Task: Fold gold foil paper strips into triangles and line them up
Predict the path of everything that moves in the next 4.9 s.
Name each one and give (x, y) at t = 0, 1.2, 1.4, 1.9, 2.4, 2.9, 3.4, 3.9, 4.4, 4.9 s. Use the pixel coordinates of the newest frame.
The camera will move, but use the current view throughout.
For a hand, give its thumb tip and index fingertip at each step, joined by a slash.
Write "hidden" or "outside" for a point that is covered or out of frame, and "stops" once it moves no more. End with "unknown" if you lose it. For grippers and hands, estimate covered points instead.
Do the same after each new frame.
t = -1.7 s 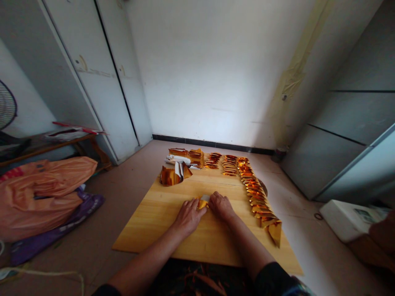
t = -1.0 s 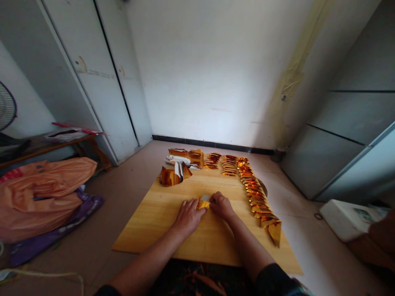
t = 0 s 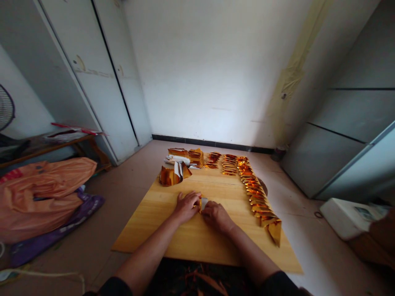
right hand: (204, 216)/(202, 218) (203, 211)/(198, 213) (201, 210)/(199, 213) (202, 206)/(202, 209) (201, 208)/(203, 208) (208, 206)/(204, 205) (207, 208)/(203, 208) (204, 209)/(205, 212) (201, 208)/(201, 210) (205, 207)/(206, 210)

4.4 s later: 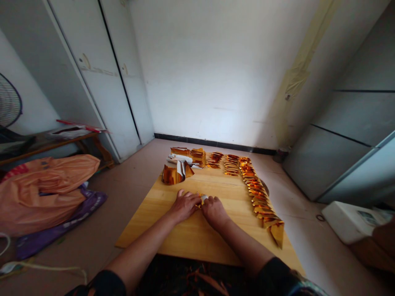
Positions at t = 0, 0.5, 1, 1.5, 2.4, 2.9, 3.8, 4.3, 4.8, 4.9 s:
left hand: (197, 206)/(202, 204) (200, 206)/(201, 204) (200, 205)/(203, 204) (199, 208)/(201, 201) (200, 200)/(202, 201) (201, 200)/(201, 204) (197, 195)/(201, 185) (196, 196)/(201, 184) (195, 200)/(202, 197) (196, 200)/(202, 199)
right hand: (203, 208)/(203, 209) (207, 207)/(208, 209) (208, 211)/(209, 207) (206, 205)/(208, 207) (211, 201)/(213, 202) (212, 200)/(212, 203) (214, 194)/(215, 196) (213, 194)/(215, 196) (216, 198)/(214, 199) (215, 198)/(213, 198)

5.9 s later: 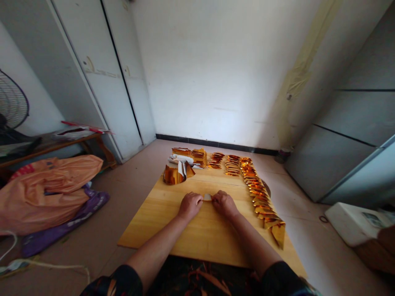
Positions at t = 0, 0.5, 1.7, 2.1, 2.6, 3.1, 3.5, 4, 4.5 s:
left hand: (200, 201)/(202, 203) (201, 202)/(201, 207) (199, 199)/(202, 199) (199, 198)/(202, 193) (200, 197)/(202, 197) (200, 197)/(203, 199) (200, 198)/(204, 201) (203, 199)/(203, 198) (202, 199)/(203, 197)

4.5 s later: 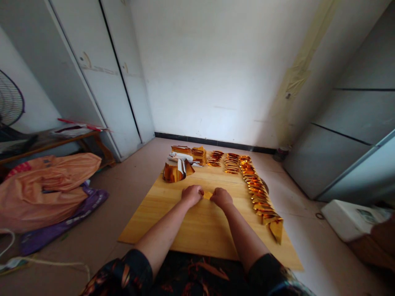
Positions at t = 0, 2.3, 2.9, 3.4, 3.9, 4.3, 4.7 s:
left hand: (201, 197)/(203, 195) (204, 196)/(210, 193) (199, 196)/(203, 196) (198, 202)/(200, 201) (198, 203)/(198, 205) (201, 199)/(203, 198) (202, 196)/(202, 198)
right hand: (214, 199)/(213, 196) (222, 198)/(222, 200) (209, 191)/(206, 192) (202, 198)/(206, 192) (204, 195)/(206, 192) (208, 193)/(207, 193) (211, 194)/(207, 195)

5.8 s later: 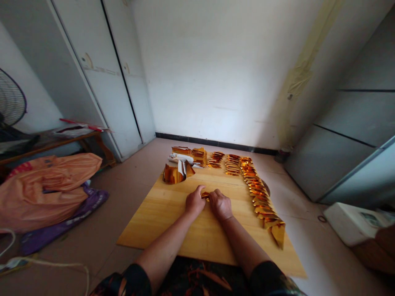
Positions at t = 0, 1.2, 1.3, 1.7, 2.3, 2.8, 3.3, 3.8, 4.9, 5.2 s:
gold foil paper piece: (206, 195) (205, 194) (205, 193) (204, 193) (203, 193) (207, 191) (207, 193) (207, 195) (210, 191) (213, 190)
left hand: (204, 198)/(204, 187) (206, 197)/(206, 189) (206, 196)/(205, 187) (203, 195)/(198, 180) (206, 196)/(195, 177) (207, 196)/(197, 178) (204, 195)/(204, 184) (205, 198)/(207, 185) (209, 194)/(204, 180) (211, 193)/(206, 179)

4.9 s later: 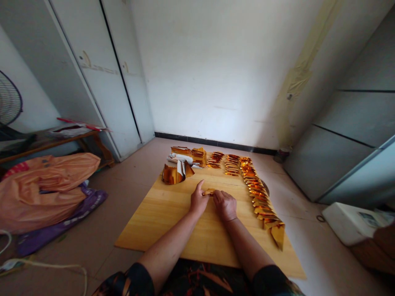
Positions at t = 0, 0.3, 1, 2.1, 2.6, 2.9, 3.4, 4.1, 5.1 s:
gold foil paper piece: (209, 192) (212, 190) (217, 188) (232, 177) (231, 176) (231, 176) (231, 176) hidden (230, 176)
right hand: (217, 193)/(215, 197) (216, 194)/(213, 193) (218, 199)/(217, 189) (232, 177)/(235, 178) stops

